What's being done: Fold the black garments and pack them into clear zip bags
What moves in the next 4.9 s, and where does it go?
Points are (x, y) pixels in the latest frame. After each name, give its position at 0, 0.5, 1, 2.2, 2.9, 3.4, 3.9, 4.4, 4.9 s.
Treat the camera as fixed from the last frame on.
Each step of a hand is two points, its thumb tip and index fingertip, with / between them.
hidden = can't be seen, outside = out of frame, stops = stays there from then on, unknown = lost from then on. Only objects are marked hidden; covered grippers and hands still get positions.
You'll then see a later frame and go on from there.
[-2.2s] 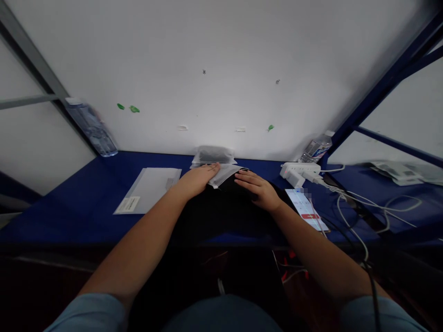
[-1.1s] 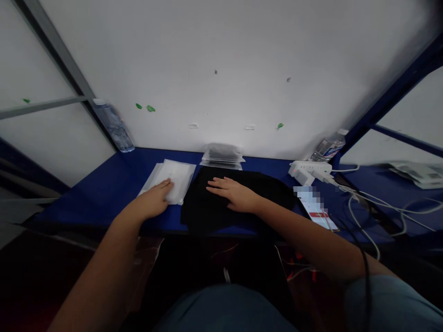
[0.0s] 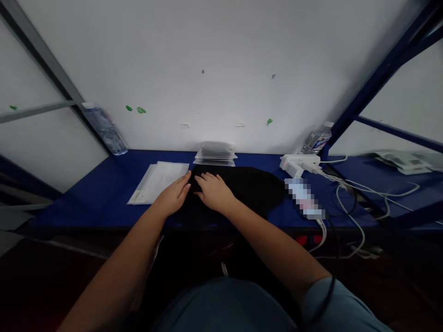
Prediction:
black garment with small white label: (206, 189) (218, 183) (225, 190) (231, 190) (231, 190) (228, 188) (226, 190) (231, 207) (228, 197)
left hand: (190, 185)/(192, 173) (191, 195)/(201, 184) (202, 202)/(212, 185) (211, 194)/(214, 182) (211, 190)/(214, 179) (207, 176)/(207, 174) (202, 178)/(203, 178) (207, 202)/(206, 202) (209, 177)/(208, 175)
right hand: (196, 192)/(194, 177) (230, 182)/(235, 162) (247, 195)/(245, 180) (266, 184)/(271, 171) (257, 184)/(256, 177) (245, 179)/(245, 175) (255, 178)/(251, 176) (257, 208)/(255, 205) (251, 176)/(249, 173)

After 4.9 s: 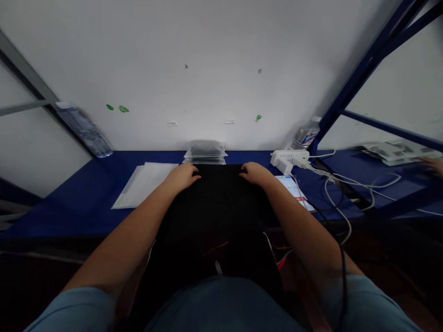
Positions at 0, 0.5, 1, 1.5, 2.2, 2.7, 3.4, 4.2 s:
left hand: (199, 177)/(198, 175) (194, 156)/(193, 157) (214, 190)/(212, 176) (213, 192)/(212, 178) unknown
right hand: (241, 174)/(240, 171) (243, 157)/(243, 158) (221, 189)/(225, 173) (225, 187)/(228, 174) (226, 187)/(230, 174) (228, 184)/(230, 174) (217, 177)/(216, 166) (216, 180)/(217, 167)

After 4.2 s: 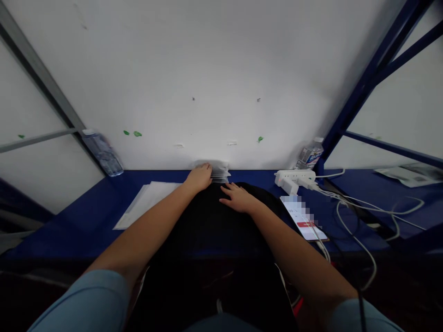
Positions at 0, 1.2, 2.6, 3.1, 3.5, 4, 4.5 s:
frosted clear zip bag: (211, 168) (215, 175) (213, 187) (220, 186) stops
black garment with small white label: (213, 169) (215, 176) (213, 188) (218, 187) stops
left hand: (210, 178)/(213, 166) (221, 179)/(223, 171) (207, 195)/(212, 186) (212, 201)/(217, 188) (209, 198)/(219, 188) (210, 198)/(218, 187) (215, 200)/(219, 186)

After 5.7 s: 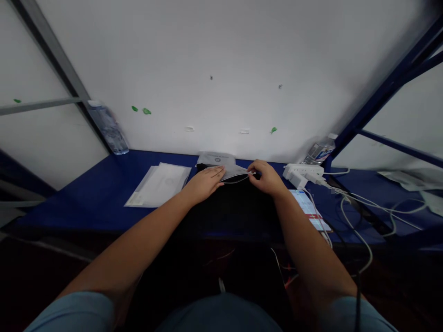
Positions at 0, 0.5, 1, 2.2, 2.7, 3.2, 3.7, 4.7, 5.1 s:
frosted clear zip bag: (227, 172) (224, 173) (226, 174) (217, 172) (217, 174) (212, 174) (216, 178) (187, 173) (166, 183)
black garment with small white label: (227, 175) (225, 177) (227, 179) (230, 179) (233, 181) (232, 179) (236, 184) (228, 184) (219, 184)
left hand: (223, 184)/(227, 171) (219, 184)/(222, 168) (225, 187)/(227, 171) (196, 176)/(209, 162) (196, 178)/(211, 166) (192, 178)/(206, 165) (205, 188)/(219, 178) (167, 186)/(180, 169) (163, 200)/(174, 186)
right hand: (248, 176)/(247, 175) (236, 183)/(231, 186) (232, 186)/(226, 175) (247, 183)/(225, 175) (244, 182)/(226, 176) (244, 182)/(234, 176) (241, 179)/(243, 176) (250, 181)/(245, 172) (241, 183)/(237, 175)

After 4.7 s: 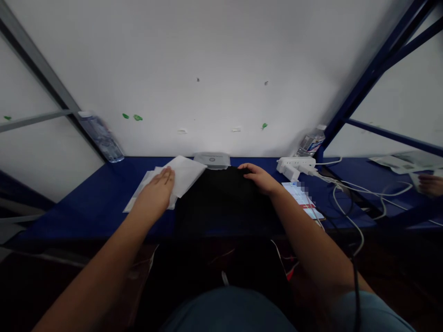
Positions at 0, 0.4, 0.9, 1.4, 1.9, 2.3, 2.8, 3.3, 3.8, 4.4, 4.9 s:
frosted clear zip bag: (181, 176) (162, 187) (155, 187) stops
black garment with small white label: (222, 183) (214, 184) (210, 185) (209, 185) (216, 182) (226, 186) (227, 187) (222, 188) (223, 188) (230, 188) (230, 190)
left hand: (163, 191)/(175, 173) (161, 204)/(170, 189) (177, 199)/(179, 185) (193, 194)/(195, 181) (201, 200)/(207, 186) (206, 203)/(216, 186) (202, 195)/(217, 184) (201, 196)/(209, 181) (220, 198)/(221, 184) stops
right hand: (243, 178)/(238, 170) (236, 181)/(231, 173) (216, 205)/(217, 180) (210, 200)/(215, 183) (229, 184)/(227, 180) (252, 189)/(255, 178) (249, 188)/(254, 178) (235, 191)/(243, 182) (238, 189)/(239, 184) (259, 185)/(256, 172) (247, 190)/(246, 179)

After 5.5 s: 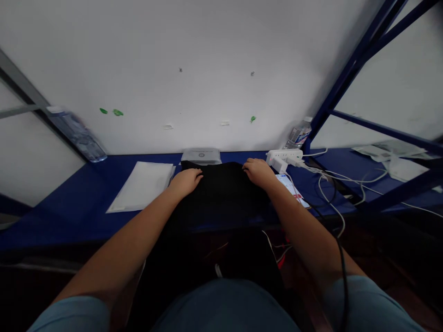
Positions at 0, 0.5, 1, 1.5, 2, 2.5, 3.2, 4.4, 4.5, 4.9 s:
black garment with small white label: (221, 184) (222, 185) (221, 185) (228, 200) (222, 196) (219, 194) stops
left hand: (202, 176)/(203, 173) (200, 175)/(202, 170) (194, 178)/(201, 175) (186, 203)/(203, 195) (201, 176)/(199, 170) (192, 168)/(193, 169) (214, 191)/(213, 178) (214, 191)/(214, 178) (212, 189)/(213, 177) (207, 186)/(206, 175)
right hand: (246, 170)/(243, 170) (249, 173)/(247, 170) (248, 173)/(246, 171) (265, 194)/(258, 191) (250, 174)/(244, 169) (247, 165)/(243, 164) (222, 187)/(224, 174) (217, 179)/(220, 170) (214, 177)/(215, 166) (212, 184)/(214, 171)

